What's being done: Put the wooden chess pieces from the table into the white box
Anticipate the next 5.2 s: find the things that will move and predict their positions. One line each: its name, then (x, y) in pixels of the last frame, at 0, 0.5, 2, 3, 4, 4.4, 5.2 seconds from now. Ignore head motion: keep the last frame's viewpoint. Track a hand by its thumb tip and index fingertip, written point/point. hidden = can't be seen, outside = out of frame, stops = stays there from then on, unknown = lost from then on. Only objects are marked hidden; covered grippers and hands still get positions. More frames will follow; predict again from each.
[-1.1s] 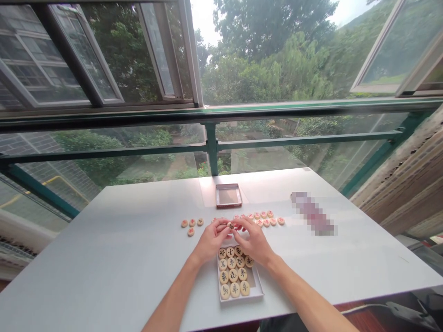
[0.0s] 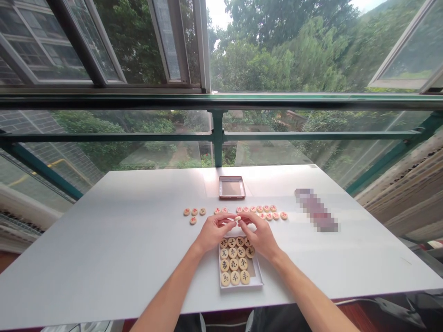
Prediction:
round wooden chess piece with black character: (237, 219) (237, 218) (237, 218) (238, 219) (237, 220) (240, 217) (253, 267)
left hand: (237, 223)/(239, 215) (236, 222)/(238, 214) (236, 222)/(237, 215) (235, 221)/(237, 217) (235, 222)/(235, 219) (235, 221)/(235, 220) (240, 234)/(241, 233)
right hand: (241, 222)/(237, 216) (241, 222)/(237, 215) (240, 225)/(237, 215) (240, 224)/(236, 217) (241, 224)/(237, 221) (244, 219)/(240, 213) (254, 262)/(254, 266)

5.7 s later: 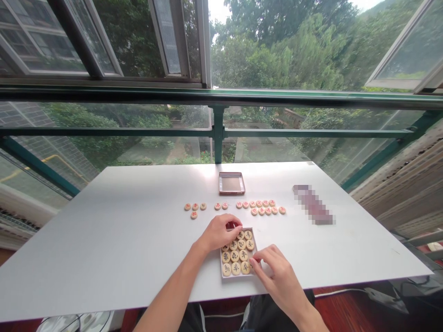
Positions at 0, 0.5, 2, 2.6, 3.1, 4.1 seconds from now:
round wooden chess piece with black character: (203, 206) (203, 206) hidden (206, 206) (234, 206) (243, 208)
left hand: (241, 228)/(243, 228) (241, 228)/(242, 228) (218, 208)/(219, 207) (207, 207)/(209, 207) (236, 209)/(235, 202) (243, 213)/(242, 210)
right hand: (255, 261)/(255, 267) (257, 262)/(255, 266) (274, 257)/(268, 256) (279, 258)/(273, 257) (266, 225)/(262, 222) (246, 214)/(243, 209)

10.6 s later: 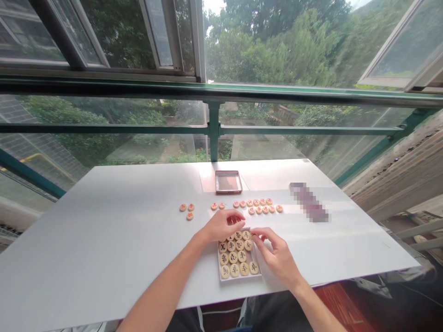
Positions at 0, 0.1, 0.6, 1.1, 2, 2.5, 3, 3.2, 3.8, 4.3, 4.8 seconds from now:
round wooden chess piece with black character: (252, 233) (253, 239) (254, 247) (251, 253) stops
left hand: (244, 223)/(245, 222) (245, 225)/(245, 224) (244, 230)/(246, 229) (243, 230)/(246, 230) (243, 230)/(246, 230) (243, 230)/(246, 230) (243, 229)/(245, 229) (243, 229)/(245, 229) (221, 232)/(222, 229) (218, 252)/(218, 242) (218, 253)/(220, 243)
right hand: (256, 238)/(251, 234) (257, 243)/(253, 238) (257, 248)/(254, 247) (253, 253)/(252, 253) (250, 254)/(251, 258) (250, 253)/(251, 256) (253, 252)/(252, 256) (254, 252)/(252, 256) (254, 254)/(253, 259) (253, 254)/(251, 258) (259, 246)/(255, 242)

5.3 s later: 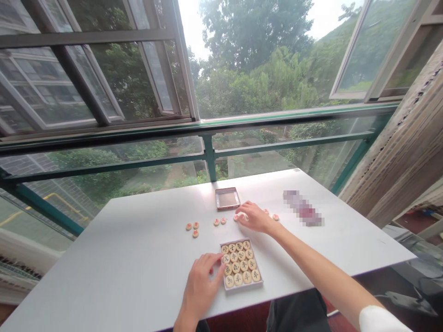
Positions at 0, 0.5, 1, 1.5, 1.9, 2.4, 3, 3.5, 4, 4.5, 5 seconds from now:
right hand: (239, 218)/(237, 216) (235, 220)/(232, 219) (239, 225)/(233, 219) (238, 227)/(233, 221) (241, 217)/(235, 211) (242, 219)/(236, 211) (242, 216)/(236, 209) (242, 217)/(238, 209) (241, 217)/(238, 213) (240, 220)/(237, 215) (237, 226)/(235, 223)

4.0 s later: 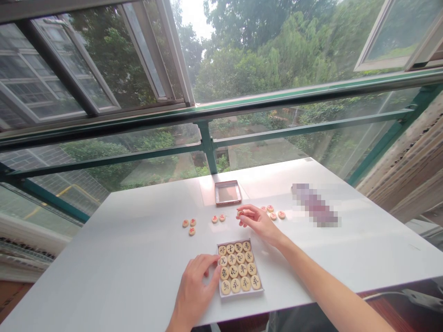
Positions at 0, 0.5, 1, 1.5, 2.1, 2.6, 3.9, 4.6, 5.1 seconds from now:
round wooden chess piece with red character: (239, 213) (239, 215) (236, 223) (235, 223) (236, 222) (236, 221) (221, 246) stops
left hand: (219, 268)/(221, 261) (219, 267)/(222, 262) (219, 268)/(222, 261) (219, 267)/(222, 260) (228, 296)/(223, 262) (227, 298)/(223, 268) (228, 292)/(222, 267) stops
right hand: (241, 216)/(237, 211) (240, 220)/(236, 213) (235, 226)/(234, 222) (235, 225)/(234, 222) (237, 223)/(233, 221) (237, 223)/(233, 219) (223, 245)/(221, 246) (225, 246)/(224, 248) (230, 253)/(221, 255)

